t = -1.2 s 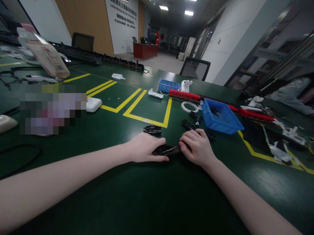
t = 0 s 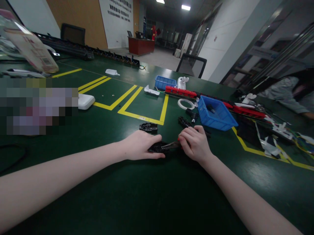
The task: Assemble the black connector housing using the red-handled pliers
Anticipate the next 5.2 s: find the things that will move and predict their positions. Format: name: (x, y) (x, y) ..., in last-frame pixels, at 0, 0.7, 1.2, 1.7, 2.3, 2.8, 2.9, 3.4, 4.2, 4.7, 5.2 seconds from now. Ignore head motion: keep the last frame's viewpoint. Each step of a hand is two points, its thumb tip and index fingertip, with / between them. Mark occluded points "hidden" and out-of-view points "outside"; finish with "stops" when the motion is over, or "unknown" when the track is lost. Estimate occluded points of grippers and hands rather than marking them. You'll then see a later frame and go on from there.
right hand: (180, 136)/(180, 141) (183, 144)/(178, 133) (187, 146)/(179, 129) (183, 140)/(179, 130) (181, 137)/(180, 139) stops

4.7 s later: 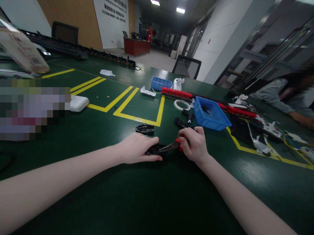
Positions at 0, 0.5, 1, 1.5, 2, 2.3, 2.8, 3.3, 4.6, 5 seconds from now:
right hand: (180, 137)/(179, 138) (178, 137)/(178, 139) (180, 136)/(179, 138) (178, 138)/(177, 139) (180, 137)/(179, 137) (178, 138)/(177, 139) (179, 138)/(179, 140) (176, 142)/(177, 143) (175, 139)/(177, 143) (174, 140)/(176, 143)

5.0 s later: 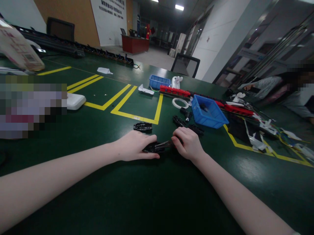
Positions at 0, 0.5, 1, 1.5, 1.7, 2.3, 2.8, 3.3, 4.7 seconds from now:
red-handled needle-nose pliers: (172, 142) (180, 140) (180, 141) (184, 142) (185, 143) (187, 148) (188, 160) (185, 162) (184, 167)
black connector housing: (152, 148) (152, 149) (150, 151) (151, 152) (152, 151) (153, 151) (152, 153) (152, 152) (152, 156)
left hand: (159, 156)/(153, 146) (158, 157)/(153, 147) (156, 159)/(152, 149) (156, 162)/(154, 149) (156, 160)/(155, 147) (157, 158)/(157, 145) (155, 160)/(157, 149) (155, 160)/(156, 149) (157, 165)/(150, 154)
right hand: (171, 137)/(174, 141) (181, 133)/(180, 138) (181, 132)/(180, 136) (186, 153)/(187, 135) (187, 154)/(194, 137) (190, 159)/(195, 142) (193, 172)/(193, 150) (191, 173)/(190, 154) (192, 180)/(188, 158)

